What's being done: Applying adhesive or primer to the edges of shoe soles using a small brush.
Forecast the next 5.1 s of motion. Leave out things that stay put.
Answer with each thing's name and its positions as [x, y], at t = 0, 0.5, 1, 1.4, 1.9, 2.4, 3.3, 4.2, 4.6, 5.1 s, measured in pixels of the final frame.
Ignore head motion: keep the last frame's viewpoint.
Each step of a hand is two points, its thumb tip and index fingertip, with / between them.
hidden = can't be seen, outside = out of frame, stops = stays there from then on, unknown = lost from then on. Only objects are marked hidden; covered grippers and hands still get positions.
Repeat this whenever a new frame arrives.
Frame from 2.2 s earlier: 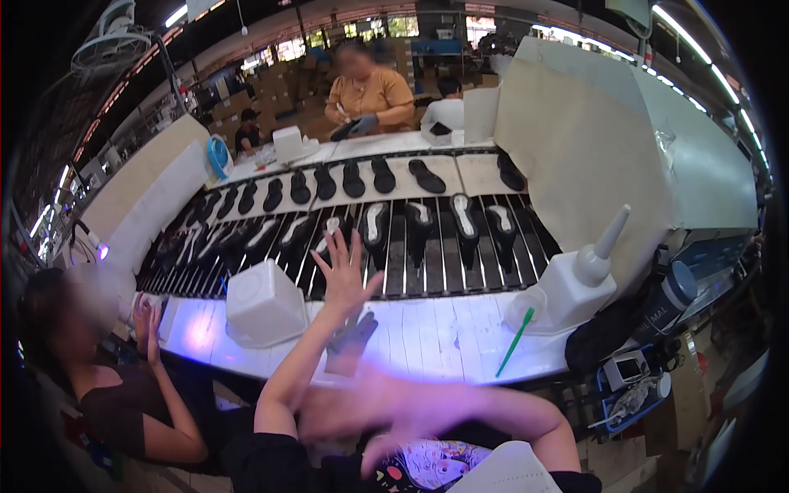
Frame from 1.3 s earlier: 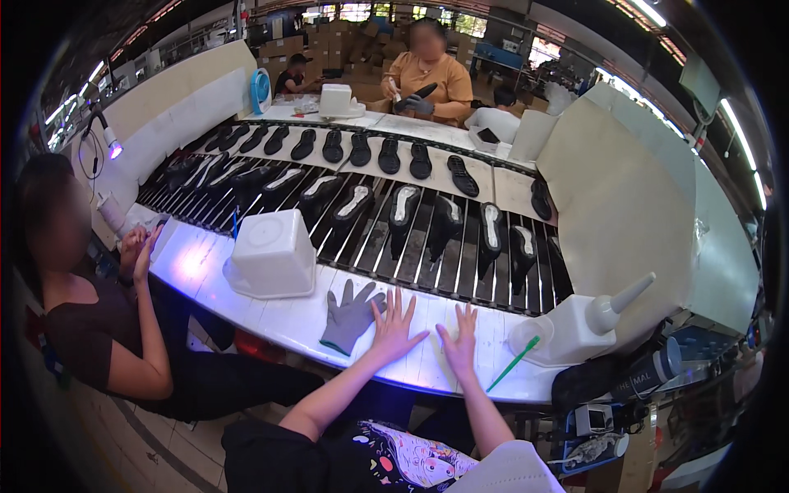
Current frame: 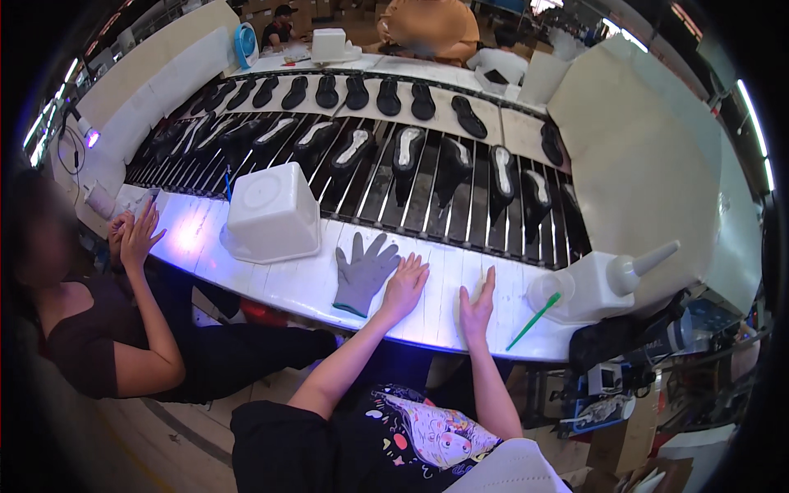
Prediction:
green toothbrush: [534, 320] [534, 320] [534, 320] [534, 320] [534, 320] [545, 314] [567, 304] [560, 309] [534, 299] [489, 321]
black ankle boot with white underside: [452, 168] [452, 168] [452, 168] [451, 172] [469, 176] [446, 230] [443, 297] [448, 316] [455, 321] [457, 321]
left hand: [427, 275]/[427, 267] [423, 231]/[429, 227] [437, 148]/[434, 159] [436, 141]/[432, 159] [458, 152]/[457, 164] [426, 244]/[404, 227] [444, 324]/[413, 284] [466, 341]/[458, 296] [471, 343]/[441, 299] [479, 342]/[447, 298]
right hand: [465, 292]/[494, 270] [463, 296]/[492, 275] [462, 305]/[488, 281] [457, 304]/[483, 281] [457, 301]/[483, 280] [528, 322]/[552, 311] [566, 319]/[570, 312] [559, 319]/[560, 316] [536, 309]/[533, 302] [494, 335]/[497, 329]

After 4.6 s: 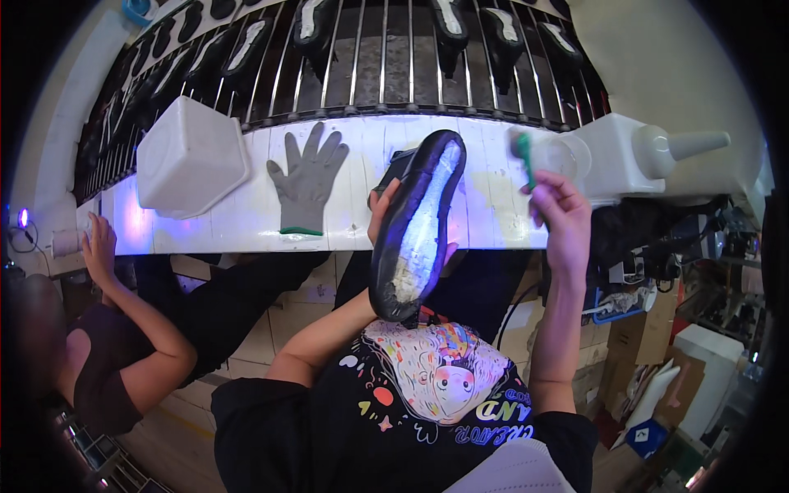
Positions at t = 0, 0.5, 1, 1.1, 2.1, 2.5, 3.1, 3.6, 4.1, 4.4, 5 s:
green toothbrush: [530, 175] [468, 219] [477, 184] [482, 163] [470, 263] [486, 249] [487, 163] [538, 162] [558, 175] [559, 177] [508, 241]
black ankle boot with white underside: [415, 224] [423, 225] [433, 230] [432, 229] [436, 223] [445, 229] [447, 166] [403, 127] [372, 186] [377, 190] [437, 202]
left hand: [449, 246]/[396, 190] [459, 242]/[397, 194] [462, 245]/[406, 205] [463, 244]/[410, 207] [460, 248]/[427, 179] [452, 288]/[468, 196] [416, 213]/[459, 173] [382, 131]/[399, 122] [345, 155]/[390, 148] [350, 159]/[389, 152] [405, 161]/[438, 162]
right hand: [535, 190]/[529, 177] [475, 238]/[479, 229] [485, 198]/[489, 196] [492, 178]/[496, 179] [475, 275]/[478, 260] [493, 258]/[497, 242] [505, 166]/[513, 154] [540, 182]/[542, 173] [566, 188]/[570, 190] [564, 182]/[552, 182] [516, 246]/[525, 240]

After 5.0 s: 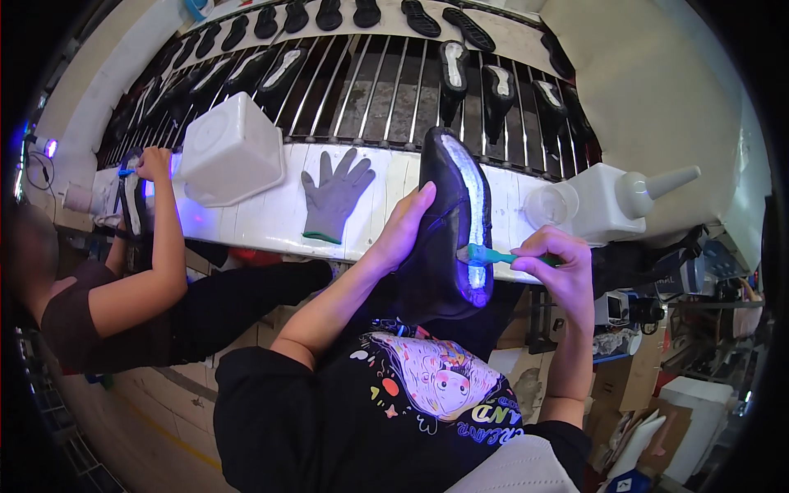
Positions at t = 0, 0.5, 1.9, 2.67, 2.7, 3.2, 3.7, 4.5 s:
green toothbrush: [507, 258] [509, 192] [512, 273] [516, 257] [517, 256] [512, 254] [505, 205] [519, 229]
black ankle boot with white underside: [449, 228] [461, 246] [450, 241] [453, 295] [454, 293] [443, 288] [430, 214] [379, 158]
left hand: [430, 186]/[454, 193] [458, 218]/[464, 202] [443, 189]/[456, 196] [478, 265]/[495, 292] [483, 277]/[497, 303] [478, 266]/[486, 297] [439, 210]/[412, 172] [378, 179]/[380, 167]
right hand: [513, 260]/[520, 256] [519, 202]/[529, 205] [520, 277]/[529, 265] [518, 268]/[526, 251] [518, 265]/[526, 250] [514, 261]/[516, 247] [515, 220]/[515, 218] [520, 240]/[523, 235]

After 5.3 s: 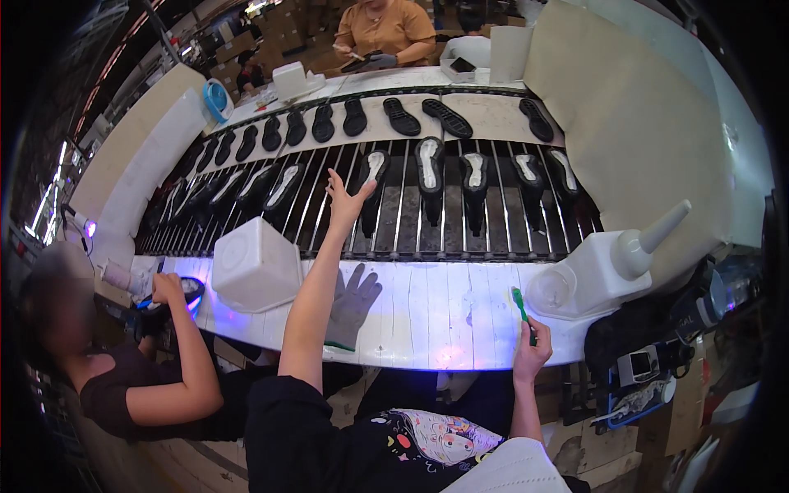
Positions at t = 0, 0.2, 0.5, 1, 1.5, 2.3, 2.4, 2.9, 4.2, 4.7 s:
green toothbrush: [524, 316] [524, 316] [520, 317] [515, 317] [520, 314] [519, 310] [522, 312] [568, 294] [551, 288] [454, 366]
black ankle boot with white underside: [475, 184] [475, 184] [475, 184] [467, 180] [472, 182] [420, 206] [428, 266] [442, 298] [395, 338] [419, 358]
left hand: [377, 184]/[330, 170] [399, 172]/[365, 158] [456, 180]/[449, 179] [481, 213]/[444, 185] [467, 207]/[447, 188] [392, 237]/[390, 214] [393, 296]/[395, 261] [456, 288]/[437, 274] [410, 346]/[394, 325] [445, 370]/[417, 338]
right hand: [526, 326]/[530, 321] [524, 326]/[528, 322] [525, 328]/[530, 324] [520, 329]/[526, 325] [519, 326]/[526, 323] [520, 323]/[526, 319] [522, 325]/[528, 321] [569, 318]/[574, 310] [550, 300]/[547, 295] [462, 373]/[463, 363]

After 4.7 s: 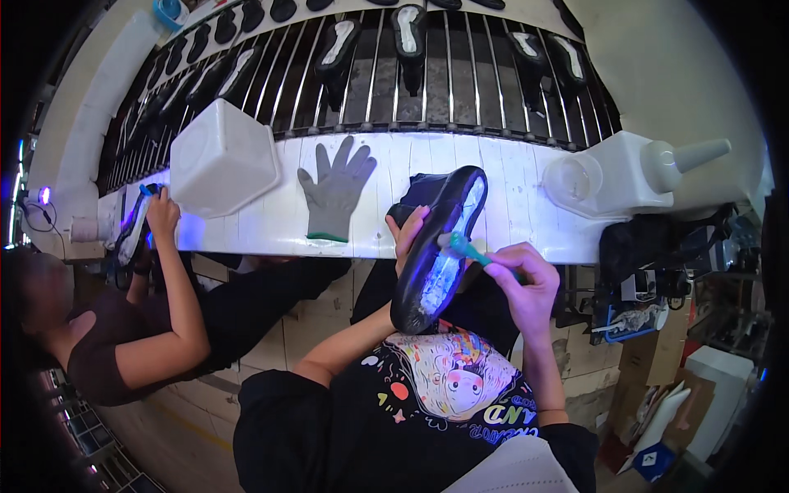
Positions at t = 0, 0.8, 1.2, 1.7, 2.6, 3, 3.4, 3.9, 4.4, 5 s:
green toothbrush: [481, 258] [506, 196] [491, 234] [468, 308] [511, 252] [521, 235] [508, 235] [583, 190] [582, 186] [535, 217]
black ankle boot with white underside: [438, 246] [445, 250] [445, 248] [447, 249] [459, 255] [473, 225] [473, 210] [441, 150] [444, 226] [477, 232]
left hand: [463, 261]/[434, 222] [473, 259]/[433, 232] [470, 256]/[434, 224] [465, 252]/[445, 211] [466, 288]/[464, 210] [458, 281]/[485, 219] [434, 255]/[481, 216] [433, 180]/[430, 152] [423, 189]/[456, 203] [461, 210]/[471, 187]
right hand: [490, 267]/[493, 255] [515, 208]/[517, 211] [503, 246]/[505, 250] [476, 316]/[487, 310] [515, 268]/[521, 261] [531, 244]/[538, 228] [541, 233]/[549, 225] [590, 205]/[594, 208] [586, 199]/[577, 193] [541, 228]/[548, 219]

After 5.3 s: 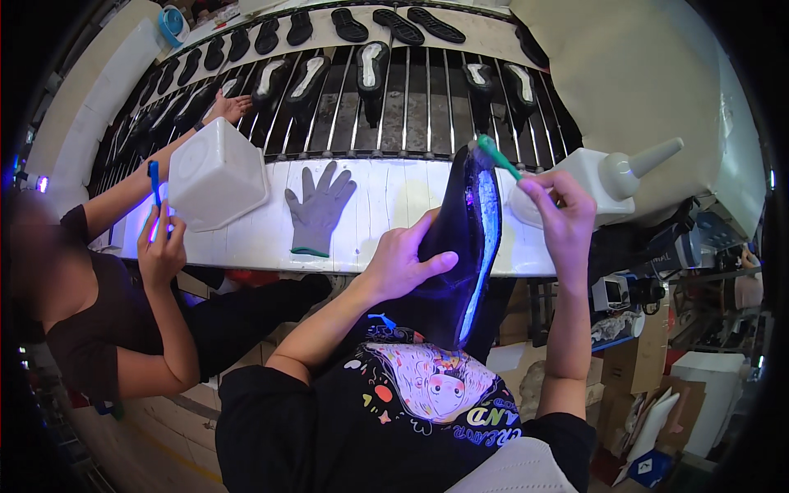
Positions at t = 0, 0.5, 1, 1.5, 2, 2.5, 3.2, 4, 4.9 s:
green toothbrush: [513, 170] [505, 240] [498, 244] [496, 288] [491, 262] [489, 263] [518, 217] [511, 221] [529, 97]
black ankle boot with white underside: [459, 250] [449, 251] [444, 248] [443, 269] [442, 307] [439, 295] [411, 215] [392, 80] [400, 82]
left hand: [456, 258]/[445, 211] [442, 228]/[450, 214] [436, 210]/[446, 208] [446, 217]/[463, 236] [473, 303]/[481, 328] [464, 264]/[473, 298] [401, 283]/[400, 199] [394, 88]/[390, 80] [403, 144]/[410, 141]
right hand: [524, 188]/[529, 186] [516, 246]/[523, 237] [509, 257]/[515, 249] [507, 291]/[511, 280] [498, 269]/[500, 255] [499, 267]/[499, 253] [517, 229]/[521, 224] [513, 233]/[516, 228] [511, 102]/[522, 112]

